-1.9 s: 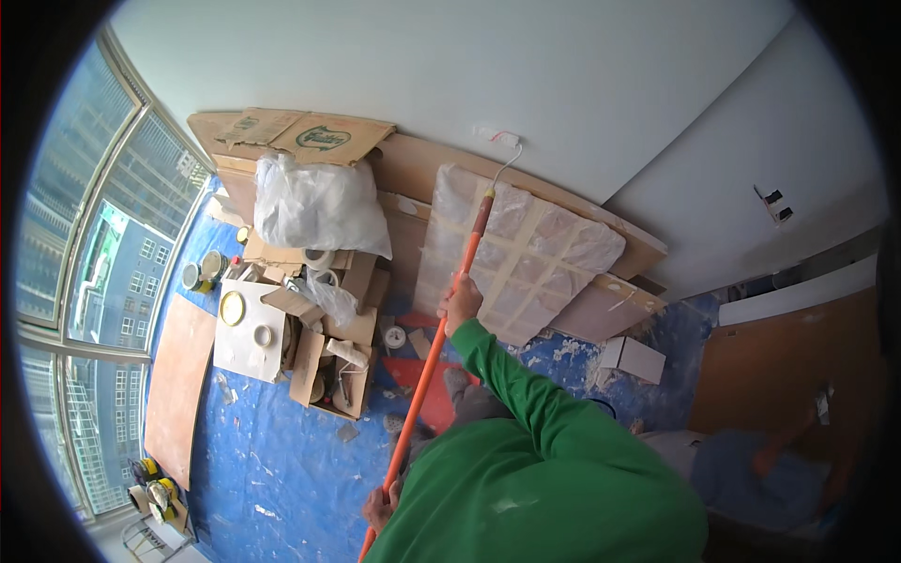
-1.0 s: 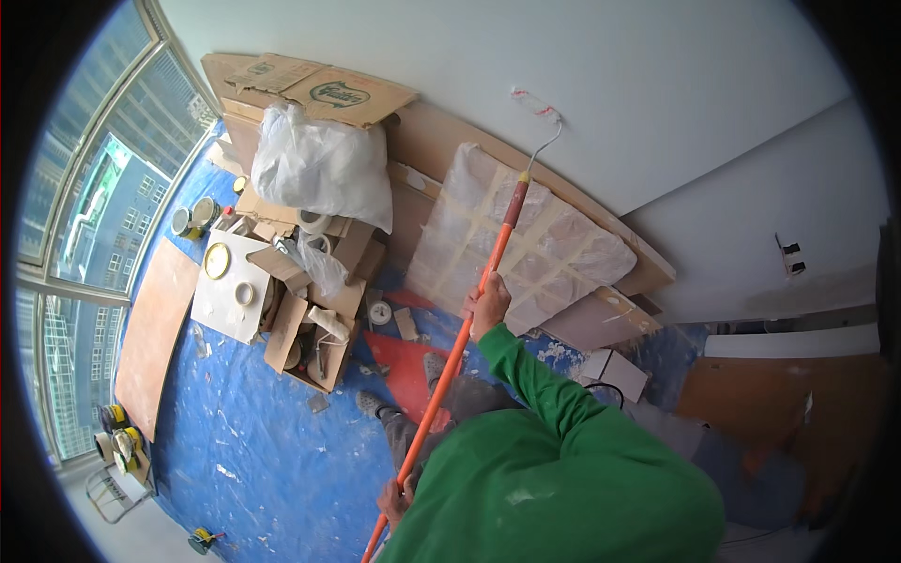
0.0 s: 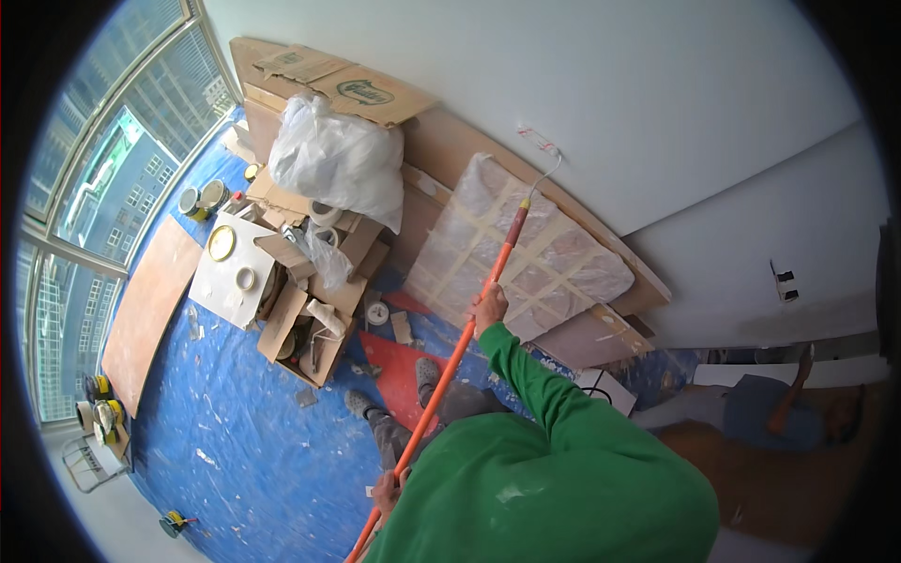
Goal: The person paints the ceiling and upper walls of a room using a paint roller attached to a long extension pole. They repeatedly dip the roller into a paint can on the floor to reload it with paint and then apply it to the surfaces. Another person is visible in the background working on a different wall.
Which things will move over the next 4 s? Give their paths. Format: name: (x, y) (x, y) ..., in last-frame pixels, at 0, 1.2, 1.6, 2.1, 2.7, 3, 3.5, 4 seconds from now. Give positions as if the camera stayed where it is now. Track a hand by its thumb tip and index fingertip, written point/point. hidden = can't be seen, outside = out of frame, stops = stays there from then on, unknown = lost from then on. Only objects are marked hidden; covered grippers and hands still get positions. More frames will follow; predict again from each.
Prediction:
paint roller on orange extension pole: (459, 350) (454, 341) (426, 332) (414, 334) (413, 313) (402, 320) (365, 304) (350, 257)
left hand: (405, 472)/(395, 478) (401, 465)/(392, 473) (371, 456)/(362, 466) (362, 450)/(352, 461) (353, 438)/(344, 446) (345, 439)/(335, 451) (308, 434)/(299, 448) (287, 393)/(278, 405)
right hand: (495, 281)/(483, 282) (488, 276)/(476, 277) (466, 262)/(454, 263) (453, 262)/(446, 263) (463, 233)/(450, 233) (442, 247)/(435, 247) (407, 231)/(398, 234) (410, 166)/(399, 169)

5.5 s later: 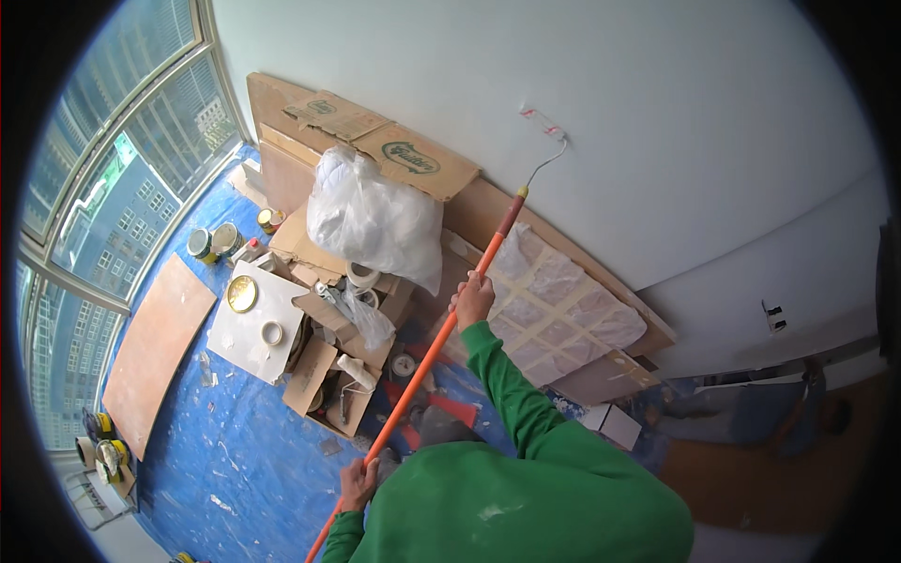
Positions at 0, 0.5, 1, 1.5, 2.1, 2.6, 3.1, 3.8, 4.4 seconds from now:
paint roller on orange extension pole: (441, 339) (428, 366) (445, 325) (415, 341) (420, 312) (393, 285) (246, 365) (193, 399) (86, 381)
left hand: (376, 462)/(365, 473) (374, 475)/(364, 487) (381, 446)/(371, 457) (362, 463)/(352, 476) (356, 449)/(346, 461) (330, 465)/(330, 469) (230, 467)/(236, 481) (198, 479)/(205, 492) (141, 461)/(160, 476)
right hand: (473, 272)/(468, 274) (458, 300)/(456, 305) (482, 252)/(476, 253) (441, 279)/(437, 283) (444, 256)/(441, 261) (389, 287)/(379, 290) (270, 427)/(273, 424) (353, 526)/(352, 517) outside

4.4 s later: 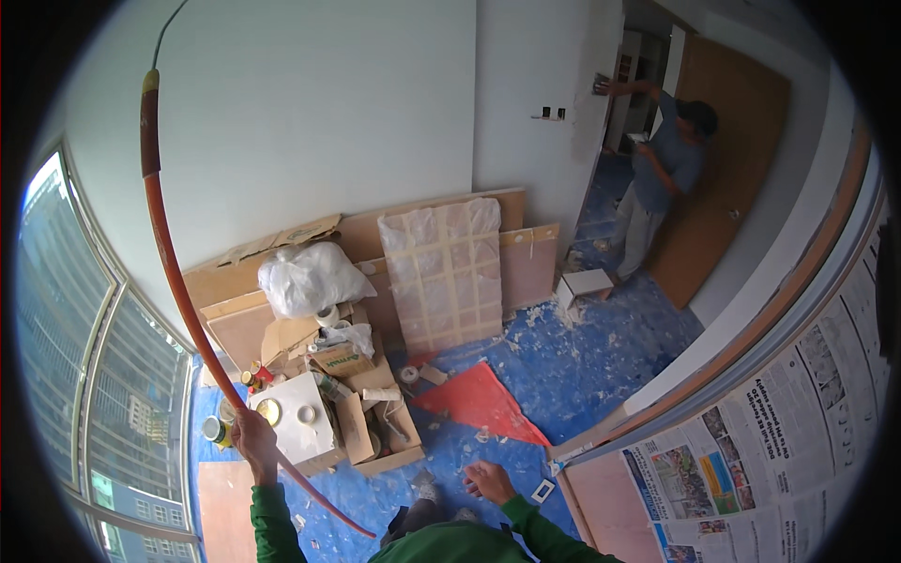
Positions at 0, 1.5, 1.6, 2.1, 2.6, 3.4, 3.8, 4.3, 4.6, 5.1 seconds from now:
paint roller on orange extension pole: (190, 317) (519, 252) (522, 250) (515, 210) (518, 227) (522, 222) (531, 216) (532, 277) (529, 292) (530, 268)
left hand: (235, 409)/(255, 425) (525, 248)/(536, 265) (526, 238)/(535, 255) (520, 201)/(526, 218) (525, 227)/(533, 242) (530, 221)/(536, 237) (536, 215)/(543, 231) (538, 272)/(545, 286) (535, 284)/(543, 297) (537, 262)/(545, 277)
right hand: (467, 468)/(465, 471) (575, 423)/(570, 431) (571, 412)/(565, 421) (556, 364)/(556, 371) (574, 374)/(574, 384) (572, 379)/(571, 384) (583, 362)/(582, 376) (596, 405)/(597, 413) (598, 416)/(600, 422) (592, 410)/(594, 419)

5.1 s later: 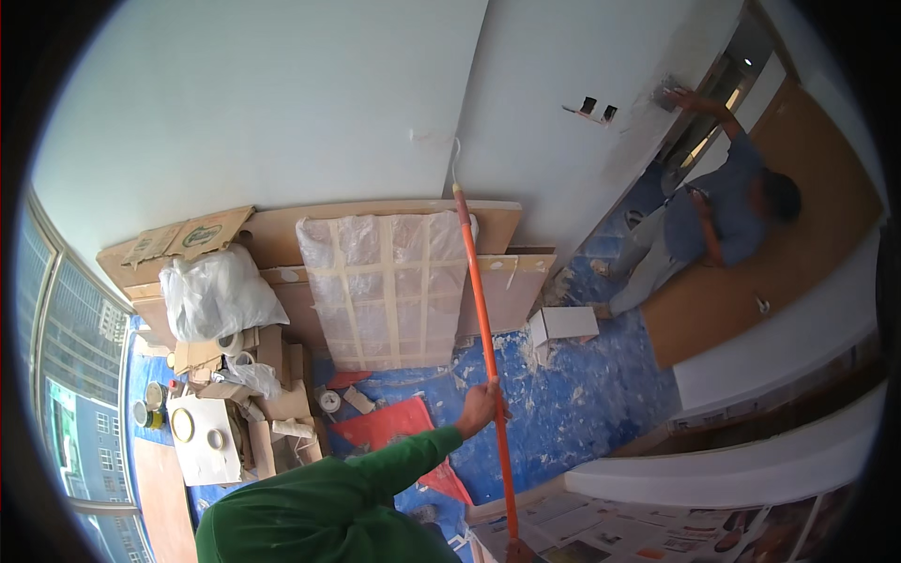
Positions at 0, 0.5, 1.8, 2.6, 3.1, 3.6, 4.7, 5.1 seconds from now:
paint roller on orange extension pole: (489, 352) (528, 266) (468, 318) (452, 351) (445, 378) (450, 315) (432, 322) (439, 263)
left hand: (495, 375)/(501, 395) (531, 282)/(534, 309) (471, 346)/(477, 367) (456, 371)/(465, 391) (446, 389)/(456, 410) (452, 345)/(463, 368) (431, 355)/(443, 377) (435, 297)/(448, 323)
right hand: (510, 540)/(511, 542) (516, 493)/(508, 499) (479, 525)/(480, 528) (481, 544)/(483, 547) (482, 549)/(484, 552) (478, 535)/(479, 537) (465, 535)/(468, 531) (463, 501)/(469, 497)

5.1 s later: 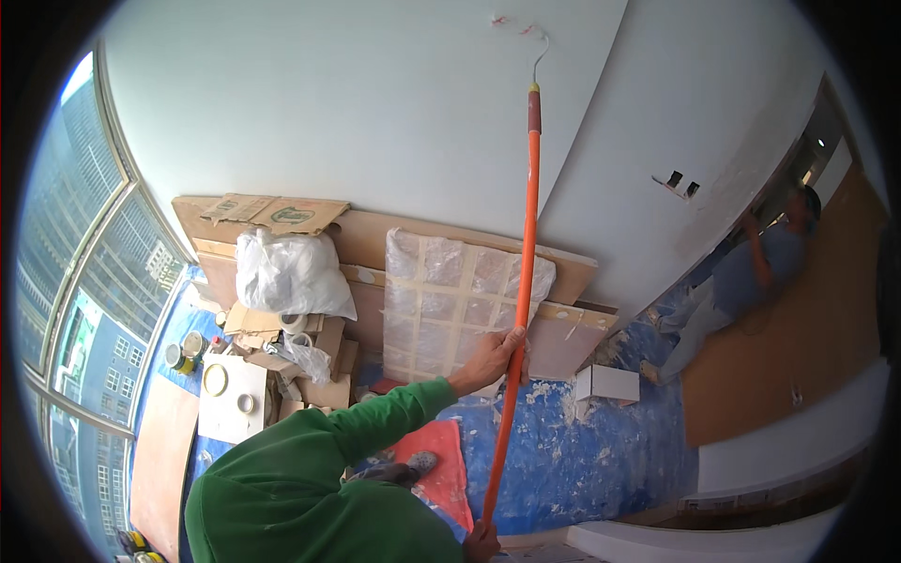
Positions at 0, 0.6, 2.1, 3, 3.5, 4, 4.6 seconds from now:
paint roller on orange extension pole: (524, 303) (499, 372) (187, 439) (146, 389) (139, 351) (127, 312) (127, 313)
left hand: (520, 332)/(524, 357) (479, 454)/(483, 472) (171, 462)/(181, 469) (152, 383)/(160, 389) (153, 351)/(159, 354) (142, 320)/(146, 323) (146, 322)/(147, 326)
right hand: (480, 524)/(485, 522) outside outside (153, 437)/(154, 426) (120, 357)/(122, 346) (106, 297)/(109, 295) (106, 296)/(108, 295)

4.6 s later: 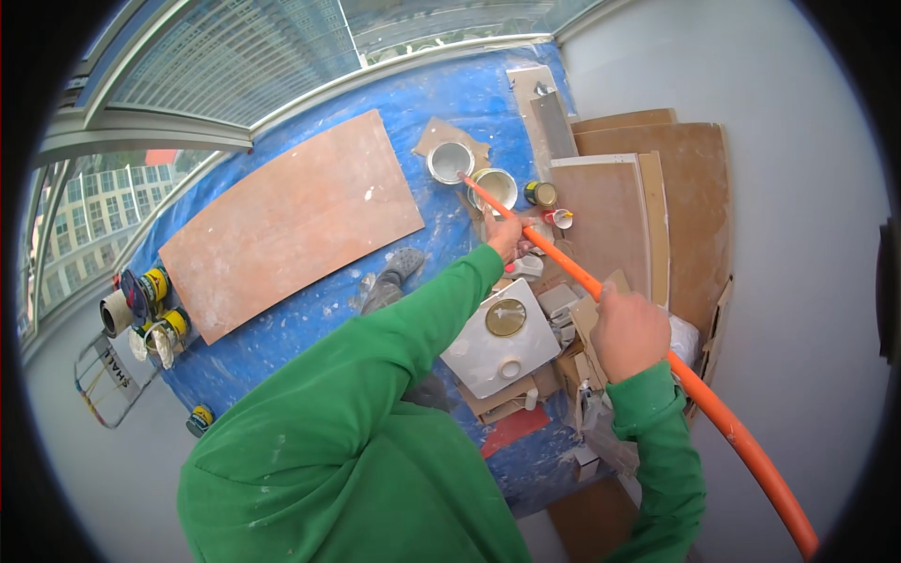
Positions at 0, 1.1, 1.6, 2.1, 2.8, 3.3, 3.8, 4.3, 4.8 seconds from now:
paint roller on orange extension pole: (556, 255) (553, 219) (541, 185) (561, 231) (541, 246) (547, 254) (556, 265) (540, 280) (531, 298)
left hand: (530, 214)/(526, 222) (516, 192)/(517, 200) (504, 169)/(512, 172) (528, 200)/(527, 204) (515, 211)/(514, 217) (518, 212)/(515, 217) (497, 207)/(515, 212) (494, 218)/(504, 233) (489, 226)/(493, 243)
right hand: (610, 305)/(614, 304) (610, 246)/(607, 251) (600, 212)/(600, 217) (631, 281)/(631, 277) (589, 305)/(592, 307) (588, 313)/(586, 312) (637, 361)/(638, 331) (608, 367)/(612, 341) (586, 401)/(599, 385)

